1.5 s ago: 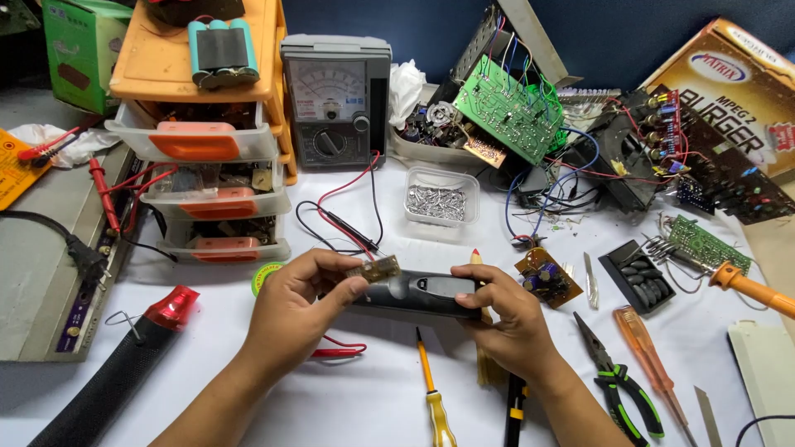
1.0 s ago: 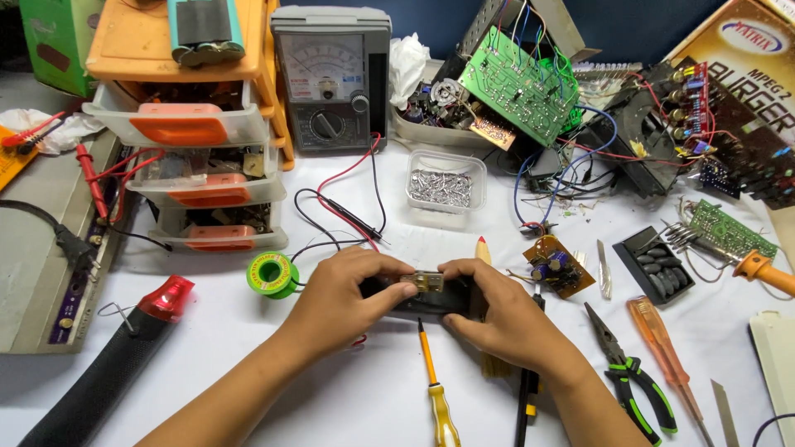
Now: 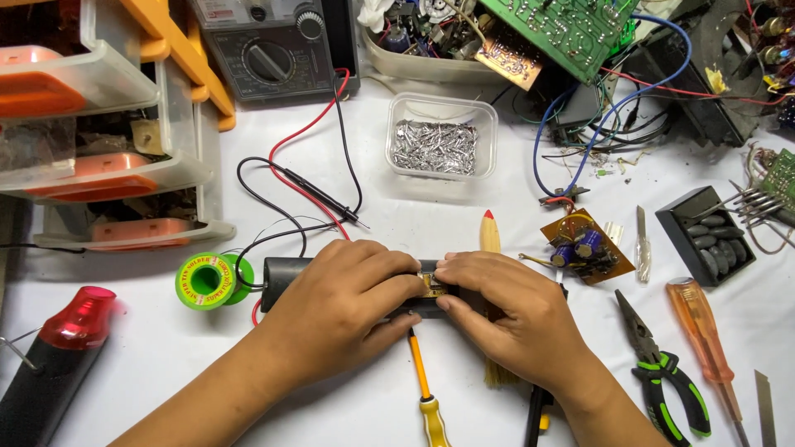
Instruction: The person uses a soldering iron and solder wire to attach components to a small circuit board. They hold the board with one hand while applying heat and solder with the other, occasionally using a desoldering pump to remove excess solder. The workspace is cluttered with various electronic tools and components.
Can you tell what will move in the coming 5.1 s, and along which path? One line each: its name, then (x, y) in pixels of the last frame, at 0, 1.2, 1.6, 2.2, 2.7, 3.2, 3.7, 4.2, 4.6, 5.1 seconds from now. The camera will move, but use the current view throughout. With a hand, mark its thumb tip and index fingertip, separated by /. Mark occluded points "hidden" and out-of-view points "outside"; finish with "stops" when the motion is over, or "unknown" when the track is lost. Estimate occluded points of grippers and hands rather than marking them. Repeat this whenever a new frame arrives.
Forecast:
orange-handled soldering iron: outside outside outside outside outside outside (696, 415) (623, 395) (595, 384) (595, 389)
green spool of solder wire: (210, 281) (210, 281) (210, 281) hidden hidden (230, 290) (219, 300) (230, 285) (233, 277) (234, 274)
red multimeter probe: (306, 352) (306, 352) (296, 358) (234, 397) (234, 397) (234, 397) (234, 397) hidden hidden hidden
left hand: (418, 316)/(423, 287) (285, 295)/(307, 269) (279, 383)/(281, 350) (304, 262)/(311, 211) (274, 228)/(266, 234) (263, 264)/(261, 264) (389, 301)/(376, 292) (411, 308)/(427, 292) (413, 304)/(413, 296) (417, 305)/(407, 299)
right hand: (441, 299)/(440, 277) (561, 277)/(573, 253) (675, 362)/(666, 342) outside outside outside (691, 407)/(713, 379) (636, 399)/(655, 387) (618, 405)/(629, 384) (627, 420)/(641, 400)

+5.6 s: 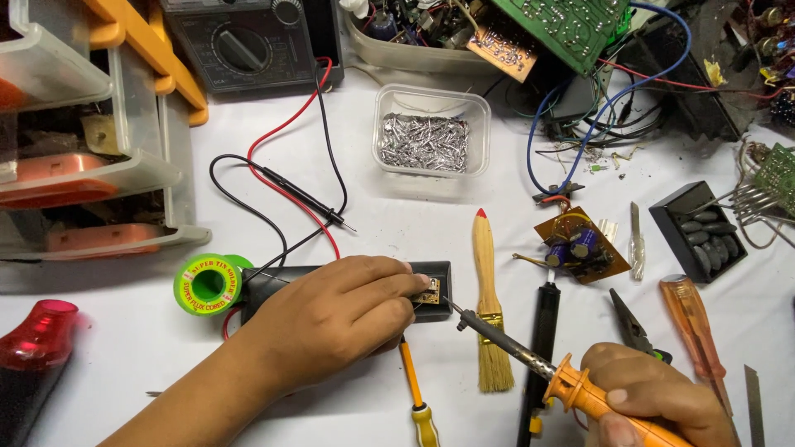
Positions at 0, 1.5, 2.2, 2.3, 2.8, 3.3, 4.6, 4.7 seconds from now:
orange-handled soldering iron: (574, 387) (550, 375) stops
right hand: (615, 415)/(617, 397) (582, 399)/(589, 386) (575, 402)/(584, 387) (574, 398)/(585, 388) (575, 401)/(585, 387) (572, 402)/(582, 387) stops

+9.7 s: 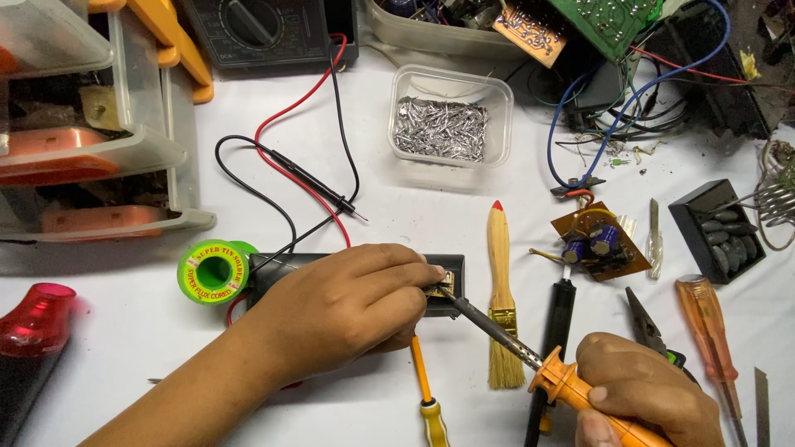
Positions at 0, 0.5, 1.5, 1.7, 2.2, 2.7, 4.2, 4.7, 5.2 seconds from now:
orange-handled soldering iron: (560, 379) (559, 377) (625, 395) (672, 399) outside outside hidden outside outside
green spool of solder wire: (215, 272) (215, 271) (214, 270) (216, 273) (189, 274) (212, 272) (215, 272) (211, 281) (211, 282)
left hand: (415, 296)/(400, 307) (415, 297)/(400, 306) (410, 292)/(394, 306) (417, 299)/(407, 302) (360, 304)/(345, 302) (255, 349)/(246, 341) (243, 337)/(233, 330) (268, 373)/(257, 381) (352, 394)/(329, 369)
right hand: (585, 406)/(594, 391) (582, 403)/(593, 390) (666, 409)/(649, 409) (716, 424)/(721, 418) outside/(769, 372) (769, 272)/(757, 244) unknown

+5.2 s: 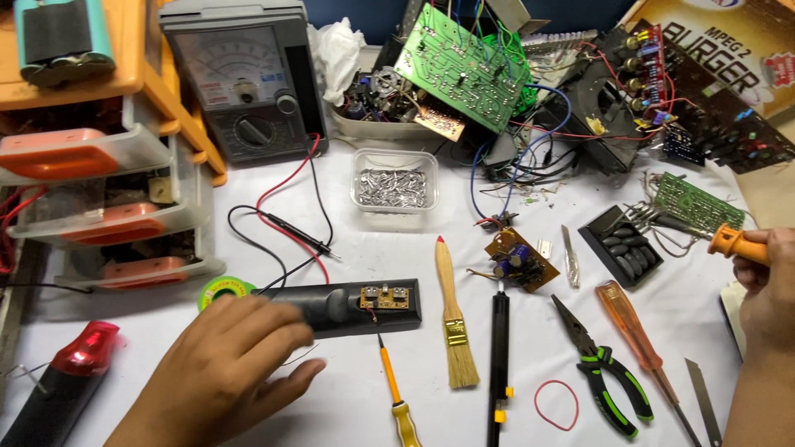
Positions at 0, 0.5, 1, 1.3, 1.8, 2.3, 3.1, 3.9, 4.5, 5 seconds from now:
small yellow circuit board: (384, 298) (395, 299) (374, 302) (355, 332) (361, 332) (361, 335) (361, 335) (362, 337) (361, 334) (373, 293)
orange-handled soldering iron: (730, 242) (722, 245) (713, 242) stops
left hand: (322, 361)/(305, 343) (368, 319)/(379, 292) (350, 322)/(361, 291) (334, 351)/(342, 320) (342, 348)/(346, 318) (341, 350)/(346, 321) (342, 351)/(347, 321) (343, 352)/(345, 322) (340, 351)/(344, 317) (313, 342)/(293, 319)
right hand: (774, 237)/(745, 238) (748, 258)/(754, 237) (574, 339)/(595, 332) (403, 351)/(397, 308) (397, 348)/(405, 333) (398, 350)/(412, 335) (397, 350)/(413, 337) (398, 353)/(413, 337) (398, 348)/(410, 327) (398, 309)/(402, 286)

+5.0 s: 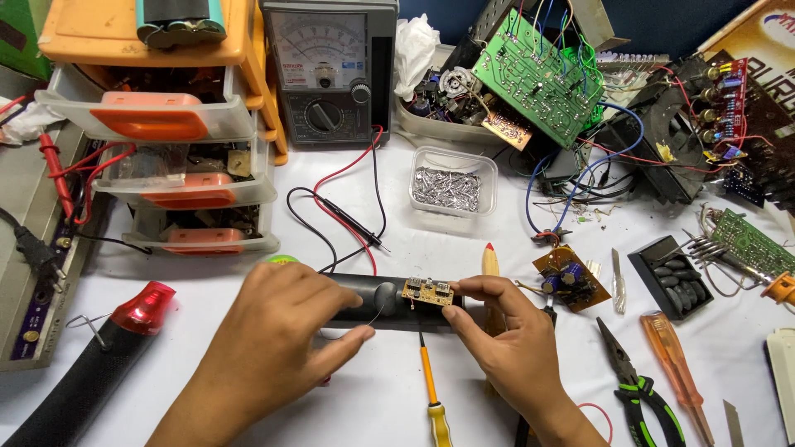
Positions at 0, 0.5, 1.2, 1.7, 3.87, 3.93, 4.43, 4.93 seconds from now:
small yellow circuit board: (426, 292) (429, 294) (435, 294) (442, 299) (449, 296) stops
orange-handled soldering iron: (781, 288) (781, 288) (781, 288) (781, 288) hidden hidden (645, 359) hidden
green spool of solder wire: (283, 261) (282, 274) (287, 281) (292, 273) (298, 269) (299, 268) stops
left hand: (370, 333)/(353, 307) (373, 329)/(360, 334) (413, 295)/(404, 292) (422, 308)/(427, 299) (430, 308)/(431, 304) (431, 307)/(432, 303) (431, 306)/(426, 304) (428, 309)/(424, 305)

